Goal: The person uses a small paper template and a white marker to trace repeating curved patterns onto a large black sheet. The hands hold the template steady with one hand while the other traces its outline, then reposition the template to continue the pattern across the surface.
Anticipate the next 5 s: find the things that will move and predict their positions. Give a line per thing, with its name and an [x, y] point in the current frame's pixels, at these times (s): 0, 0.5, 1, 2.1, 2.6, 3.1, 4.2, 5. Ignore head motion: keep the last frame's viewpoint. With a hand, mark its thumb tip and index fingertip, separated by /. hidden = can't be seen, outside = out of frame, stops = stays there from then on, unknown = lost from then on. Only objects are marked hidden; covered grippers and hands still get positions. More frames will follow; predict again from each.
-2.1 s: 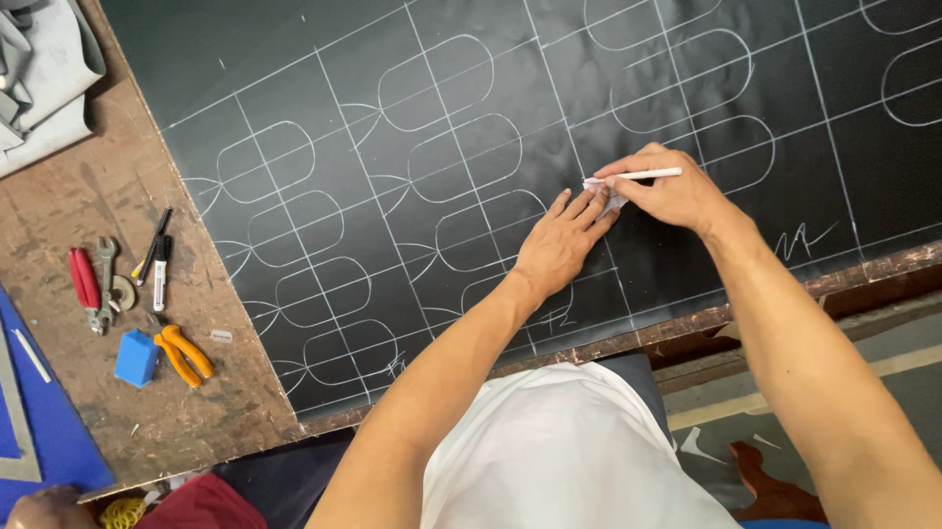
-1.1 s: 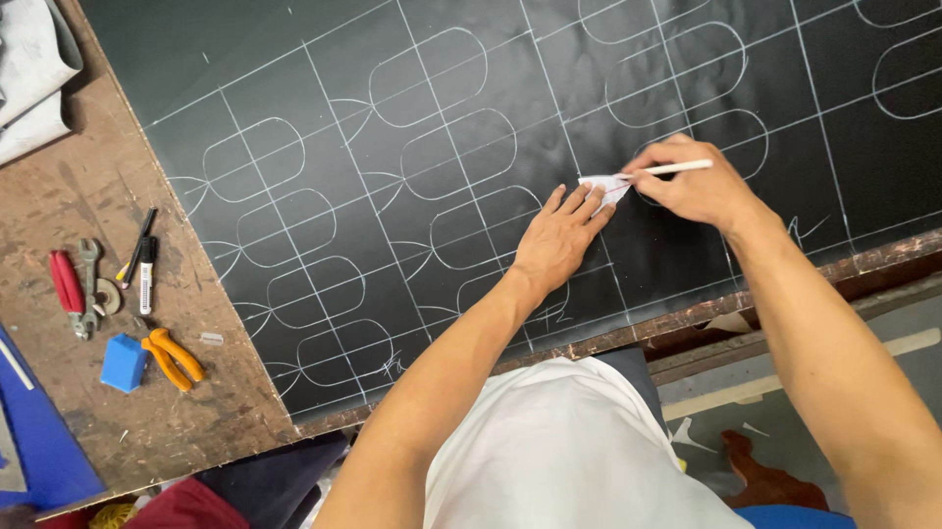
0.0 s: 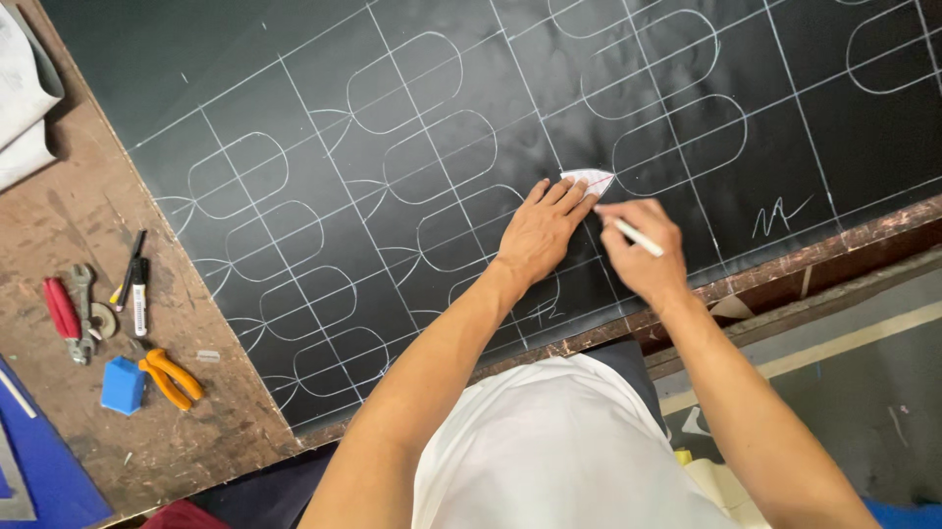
small pointed paper template: [587, 182] [589, 184] [588, 184] [585, 181] [563, 136] [551, 111] stops
white marker pen: [633, 234] [647, 208] [631, 235] [615, 240] [651, 232] [650, 239] stops
left hand: [566, 223]/[594, 190] [567, 220]/[592, 188] [567, 222]/[593, 189] [563, 222]/[588, 186] [559, 185]/[564, 140] [548, 160]/[556, 116] [538, 161]/[558, 122] [537, 164]/[556, 124]
right hand: [610, 220]/[605, 204] [628, 197]/[628, 177] [612, 222]/[610, 205] [601, 228]/[596, 208] [636, 219]/[637, 198] [635, 226]/[636, 205] stops

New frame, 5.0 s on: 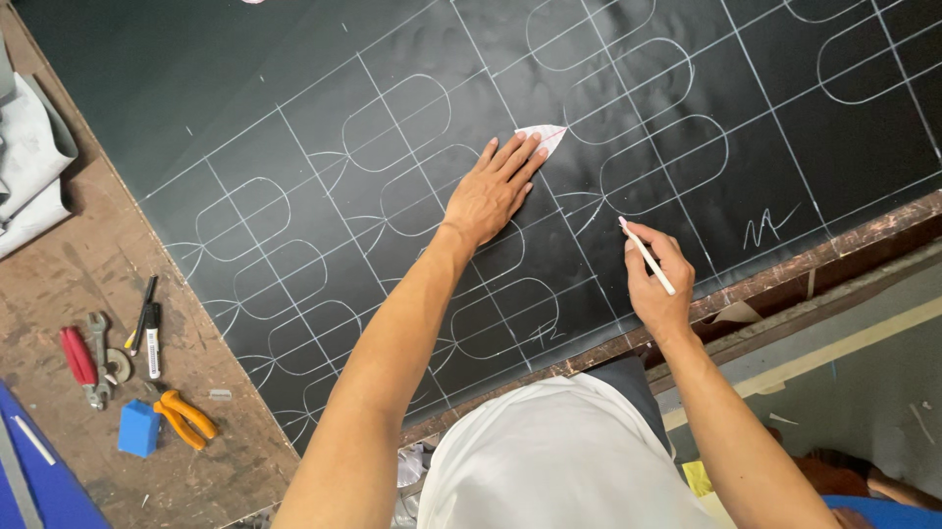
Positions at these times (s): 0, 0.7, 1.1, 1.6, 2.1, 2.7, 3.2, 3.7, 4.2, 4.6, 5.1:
small pointed paper template: [542, 140] [541, 139] [544, 141] [549, 141] [557, 144] [562, 143] [563, 142] [559, 144] stops
white marker pen: [648, 256] [647, 255] [650, 235] [584, 120] [568, 113] [598, 120] [605, 115] [625, 136] [605, 176] [604, 164] [568, 212]
left hand: [531, 187]/[546, 148] [536, 186]/[548, 147] [535, 189]/[550, 149] [547, 190]/[556, 150] [553, 193]/[564, 150] [559, 191]/[568, 150] [558, 190]/[568, 152] [554, 189]/[563, 153] [529, 187]/[557, 150] stops
right hand: [631, 244]/[630, 223] [630, 243]/[630, 224] [631, 221]/[629, 205] [560, 125]/[553, 118] [552, 130]/[541, 128] [569, 132]/[564, 123] [579, 130]/[570, 122] [598, 140]/[595, 129] [583, 166]/[582, 154] [586, 155]/[585, 137] [552, 202]/[549, 183]

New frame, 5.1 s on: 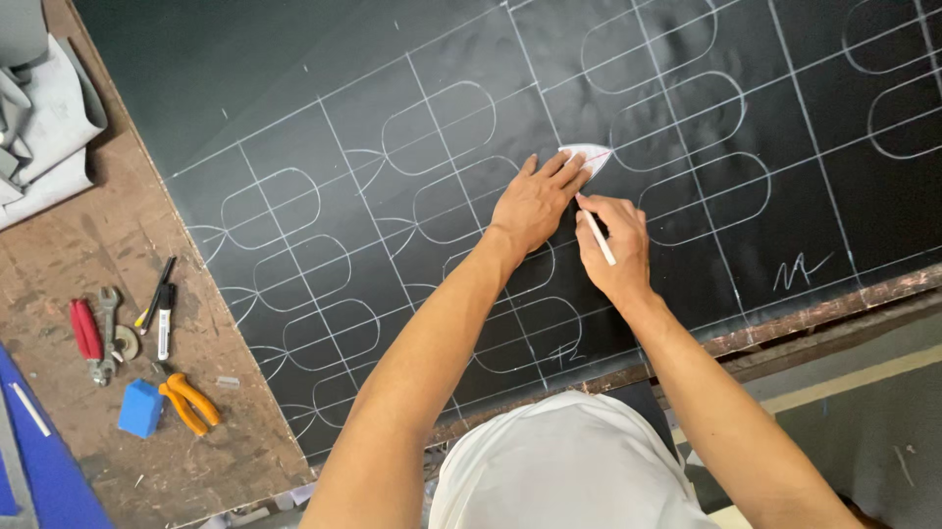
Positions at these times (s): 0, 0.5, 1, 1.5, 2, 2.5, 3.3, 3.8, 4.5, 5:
small pointed paper template: [586, 159] [555, 95] [552, 87] [553, 93] [552, 104] stops
white marker pen: [596, 231] [647, 242] [646, 248] [651, 249] [691, 188] [644, 91] [624, 104] [627, 97] [639, 78] [586, 71]
left hand: [563, 202]/[588, 167] [557, 140]/[561, 96] [545, 137]/[557, 95] [536, 138]/[555, 99] [539, 149]/[555, 104] [541, 156]/[554, 113] [538, 161]/[551, 116] [519, 162]/[552, 113] [523, 162]/[553, 113] [549, 157]/[551, 117]
right hand: [581, 219]/[580, 200] [629, 227]/[632, 208] [629, 236]/[631, 216] [632, 238]/[633, 218] [670, 172]/[657, 156] [618, 80]/[606, 62] [596, 96]/[581, 79] [600, 88]/[586, 72] [621, 60]/[599, 53] [558, 86]/[549, 78]

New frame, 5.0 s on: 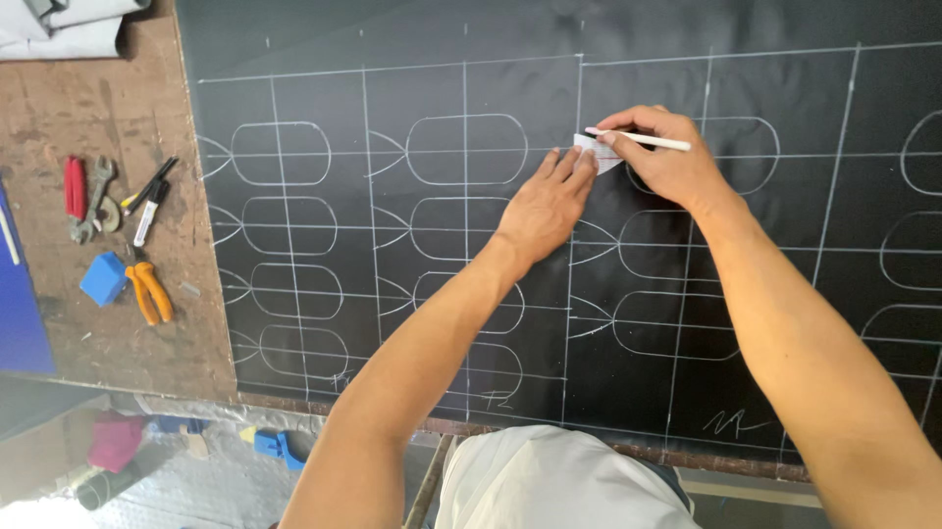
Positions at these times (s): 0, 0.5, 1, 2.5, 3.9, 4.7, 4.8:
small pointed paper template: [596, 153] [602, 149] [606, 152] [602, 153] [610, 150] [668, 164] [650, 165]
white marker pen: [640, 138] [634, 125] [684, 155] [644, 200] [594, 227] [814, 373] [836, 370]
left hand: [572, 200]/[591, 163] [576, 200]/[593, 165] [584, 193]/[598, 162] [570, 182]/[600, 157] [579, 183]/[605, 158] [669, 179]/[692, 152] [715, 178]/[733, 149]
right hand: [607, 141]/[603, 128] [604, 137]/[593, 126] [648, 158]/[644, 150] [631, 175]/[636, 164] [582, 204]/[589, 187] [795, 345]/[797, 328] [817, 345]/[820, 326]

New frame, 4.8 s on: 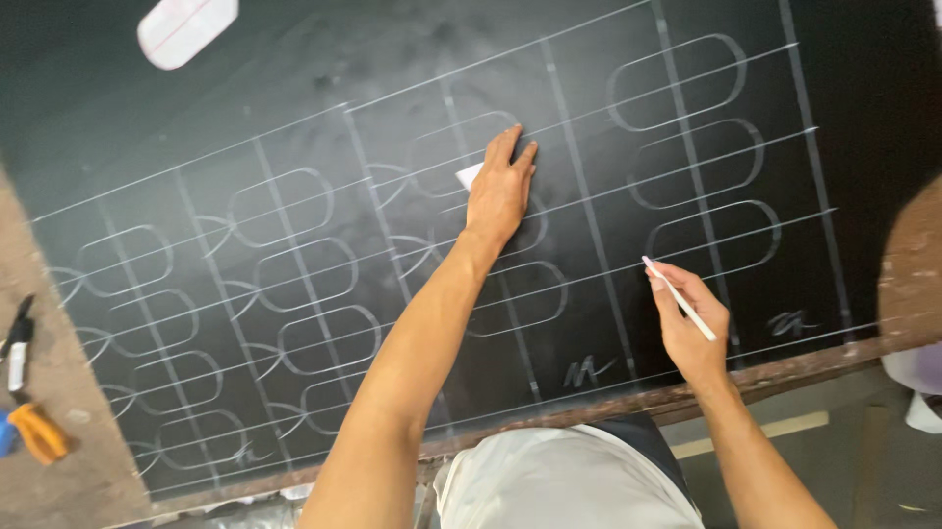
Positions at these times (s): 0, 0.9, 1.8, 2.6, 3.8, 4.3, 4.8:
small pointed paper template: [474, 175] [539, 212] [573, 131] stops
white marker pen: [679, 298] [690, 229] [661, 169] [654, 170] [618, 164] stops
left hand: [530, 169]/[532, 142] [528, 214]/[515, 194] [571, 157]/[565, 114] [566, 160]/[569, 136] [564, 153]/[563, 132] [522, 176]/[556, 139] [520, 179]/[555, 138]
right hand: [656, 281]/[655, 265] [662, 214]/[660, 199] [643, 153]/[637, 138] [635, 153]/[630, 140] [597, 160]/[590, 130] stops

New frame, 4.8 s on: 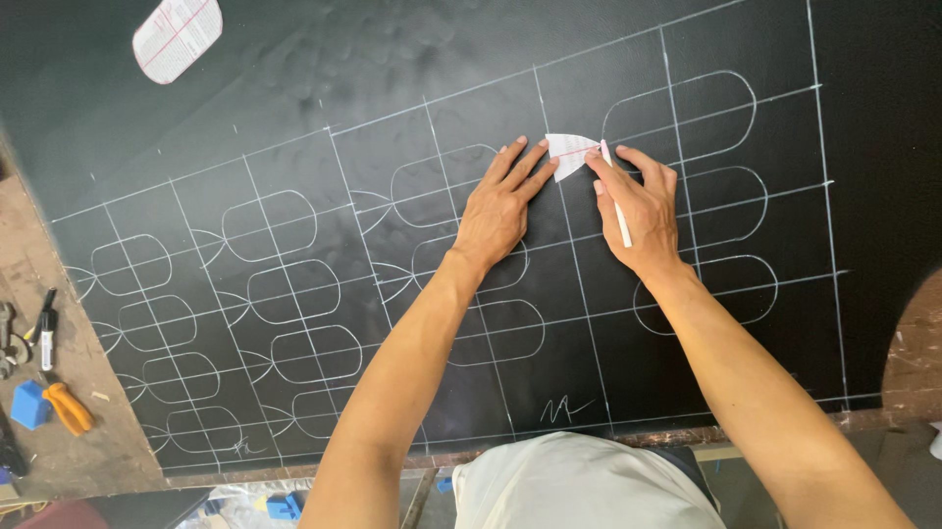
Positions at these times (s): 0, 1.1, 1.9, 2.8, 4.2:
white marker pen: [617, 194] [641, 184] [629, 184] [612, 112] [608, 219]
left hand: [517, 196]/[555, 157] [547, 194]/[577, 154] [549, 197]/[577, 155] [563, 193]/[589, 153] [560, 184]/[585, 155]
right hand: [597, 186]/[590, 156] [626, 169]/[630, 132] [612, 175]/[617, 135] [578, 126]/[572, 119] [583, 197]/[582, 184]

